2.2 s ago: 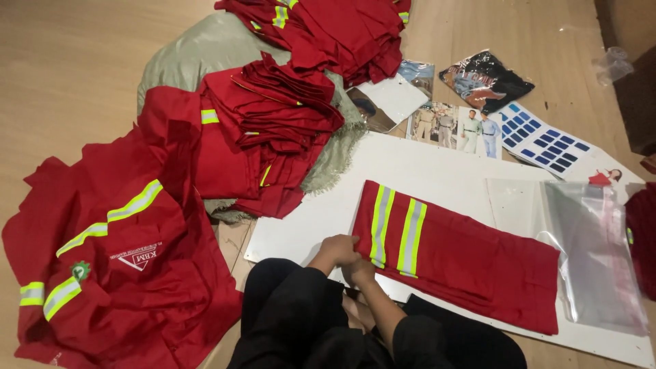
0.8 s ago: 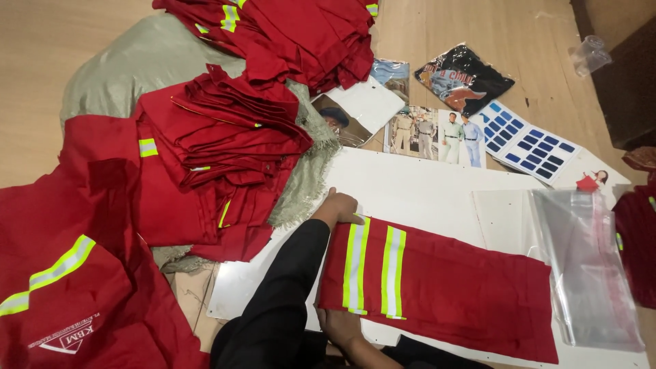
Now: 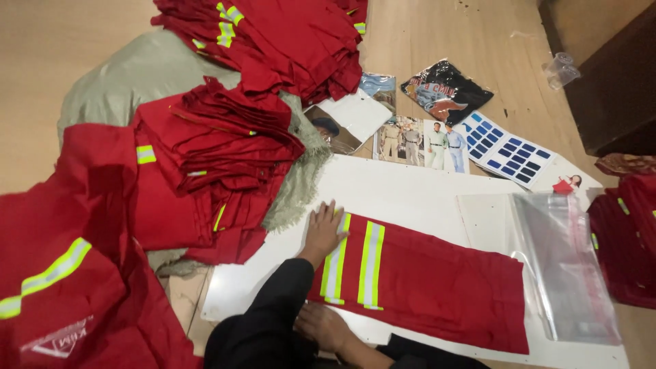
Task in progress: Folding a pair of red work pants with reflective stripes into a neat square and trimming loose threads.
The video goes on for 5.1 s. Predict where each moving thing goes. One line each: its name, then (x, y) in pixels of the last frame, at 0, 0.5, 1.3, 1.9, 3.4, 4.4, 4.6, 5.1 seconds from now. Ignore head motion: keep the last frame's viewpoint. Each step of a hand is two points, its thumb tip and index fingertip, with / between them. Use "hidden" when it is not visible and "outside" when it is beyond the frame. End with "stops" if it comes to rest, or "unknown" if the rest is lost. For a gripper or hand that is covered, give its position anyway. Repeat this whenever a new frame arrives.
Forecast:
red work pants with reflective stripes: (420, 282) (426, 291) (426, 291) (426, 291) (426, 291) (426, 291) (414, 287) (407, 293)
left hand: (348, 233)/(341, 208) (344, 284)/(335, 248) (341, 290)/(330, 252) (359, 275)/(353, 250) (379, 329)/(382, 303) (381, 342)/(381, 308) (390, 313)/(383, 287) (413, 284)/(403, 251)
right hand: (298, 328)/(296, 321) (335, 282)/(348, 260) (316, 258)/(326, 232) (380, 256)/(397, 241) (443, 306)/(445, 308) (468, 307)/(477, 311) (500, 318)/(515, 324) (490, 340)/(511, 347)

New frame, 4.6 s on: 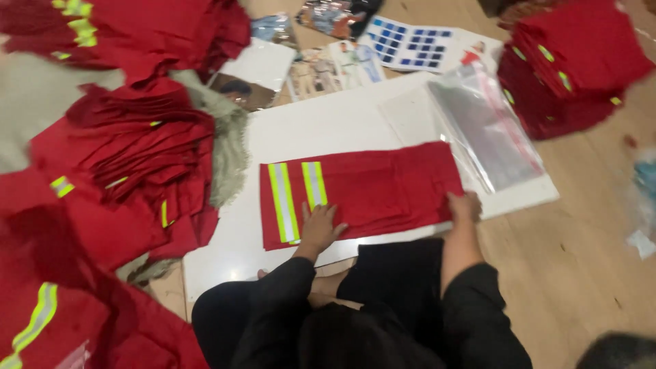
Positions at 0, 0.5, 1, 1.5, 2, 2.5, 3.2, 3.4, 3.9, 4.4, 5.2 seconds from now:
red work pants with reflective stripes: (361, 195) (351, 200) (350, 199) (349, 193) (314, 215) (271, 221) (259, 220) (260, 221) (278, 229) (279, 232) (286, 224)
left hand: (347, 223)/(336, 206) (361, 192)/(344, 168) (371, 181)/(351, 157) (373, 181)/(351, 159) (367, 256)/(329, 233) (320, 230)/(328, 235) (273, 242)/(265, 239) (272, 239)/(259, 246) (282, 251)/(279, 251) (272, 246)/(272, 248) (275, 245)/(274, 249)
right hand: (448, 192)/(462, 193) (440, 212)/(461, 210) (442, 209)/(441, 210) (448, 201)/(444, 183) (368, 203)/(380, 164) (328, 204)/(336, 191) (327, 206)/(334, 197) (316, 200)/(328, 195) (346, 205)/(348, 211) (337, 214)/(349, 222) (297, 234)/(307, 207)

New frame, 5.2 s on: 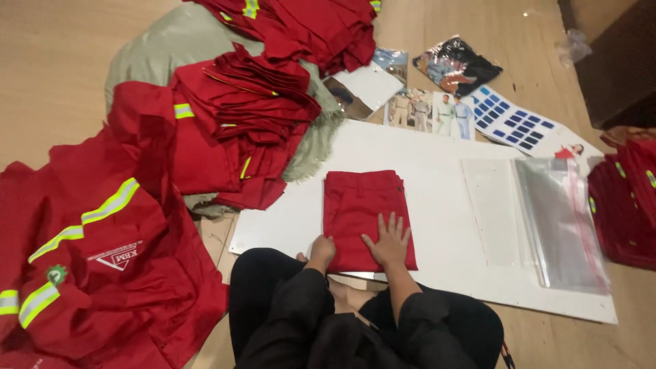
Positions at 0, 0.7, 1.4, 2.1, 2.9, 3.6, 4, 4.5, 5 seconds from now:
red work pants with reflective stripes: (366, 218) (365, 221) (367, 229) (367, 229) (373, 239) (386, 202) (373, 209) stops
left hand: (332, 237)/(327, 242) (326, 228)/(321, 234) (357, 258)/(348, 230) (358, 248)/(352, 221) (361, 240)/(355, 214) (357, 190)/(349, 182) (312, 216)/(320, 216) (319, 238)/(320, 237) (317, 239)/(319, 241)
right hand: (362, 235)/(378, 216) (357, 251)/(371, 227) (354, 259)/(367, 235) (371, 224)/(387, 208) (412, 185)/(413, 188) (421, 197)/(430, 188) (420, 245)/(420, 224) (347, 251)/(349, 231) (345, 253)/(342, 239)

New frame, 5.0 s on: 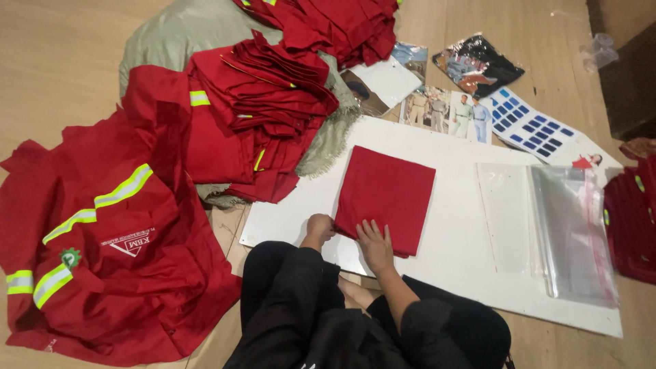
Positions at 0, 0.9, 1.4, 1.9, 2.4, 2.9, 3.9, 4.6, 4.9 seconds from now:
red work pants with reflective stripes: (385, 200) (398, 211) (408, 209) stops
left hand: (331, 224)/(332, 226) (365, 252)/(366, 252) (366, 227)/(363, 216) (316, 202)/(321, 203) (353, 211)/(351, 213) (361, 212)/(361, 215) (362, 213)/(361, 218) (369, 220)/(369, 223) (362, 217)/(364, 221)
right hand: (358, 239)/(356, 225) (387, 245)/(406, 229) (393, 245)/(412, 228) (392, 243)/(412, 227) (394, 243)/(414, 227) (394, 243)/(413, 227) (393, 241)/(412, 226) stops

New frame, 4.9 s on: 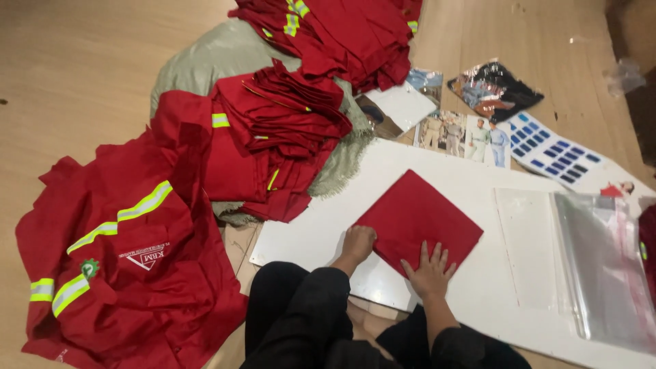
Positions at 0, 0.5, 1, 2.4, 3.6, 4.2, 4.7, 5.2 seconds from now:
small red and black thread snips: outside outside outside outside (554, 301) (402, 273) (416, 275) (393, 272)
left hand: (371, 237)/(373, 241) (357, 259)/(356, 262) (340, 226)/(342, 237) (370, 239)/(368, 231) (370, 239)/(369, 232) (391, 278)/(387, 282) (377, 253)/(379, 250) (378, 252)/(378, 253)
right hand: (403, 257)/(424, 243) (403, 260)/(424, 245) (403, 262)/(424, 246) (420, 272)/(431, 260) (539, 309)/(552, 299) (406, 281)/(410, 266) (414, 272)/(414, 271) (390, 276)/(397, 276)

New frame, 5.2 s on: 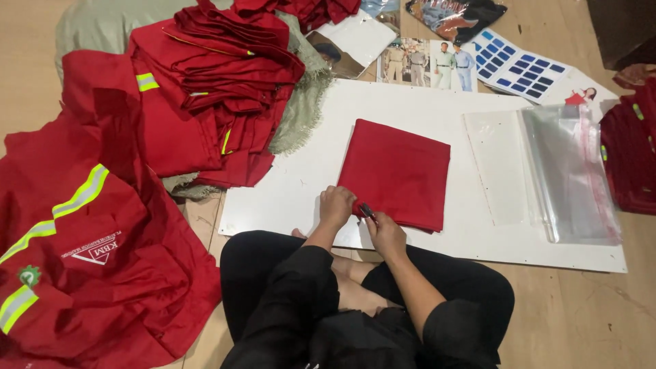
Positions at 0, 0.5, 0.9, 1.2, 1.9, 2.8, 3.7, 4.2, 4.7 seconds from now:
red work pants with reflective stripes: (396, 174) (396, 174) (396, 174) (396, 174) (400, 175) (387, 183) (393, 187) stops
small red and black thread snips: (367, 212) (363, 210) (363, 209) (361, 209) (436, 193) (469, 235) (475, 238) hidden hidden
left hand: (353, 199)/(353, 200) (352, 200)/(352, 203) (353, 203)/(352, 205) (352, 204)/(351, 205) (344, 188)/(334, 190) (353, 211)/(343, 188) (366, 213)/(358, 192) (367, 213)/(358, 191) (367, 217)/(356, 186)
right hand: (367, 220)/(374, 219) (362, 218)/(370, 217) (363, 216)/(370, 216) (363, 217)/(369, 217) (437, 198)/(435, 199) (431, 199)/(439, 201) (436, 201)/(442, 208) (423, 200)/(433, 209) (422, 212)/(433, 206)

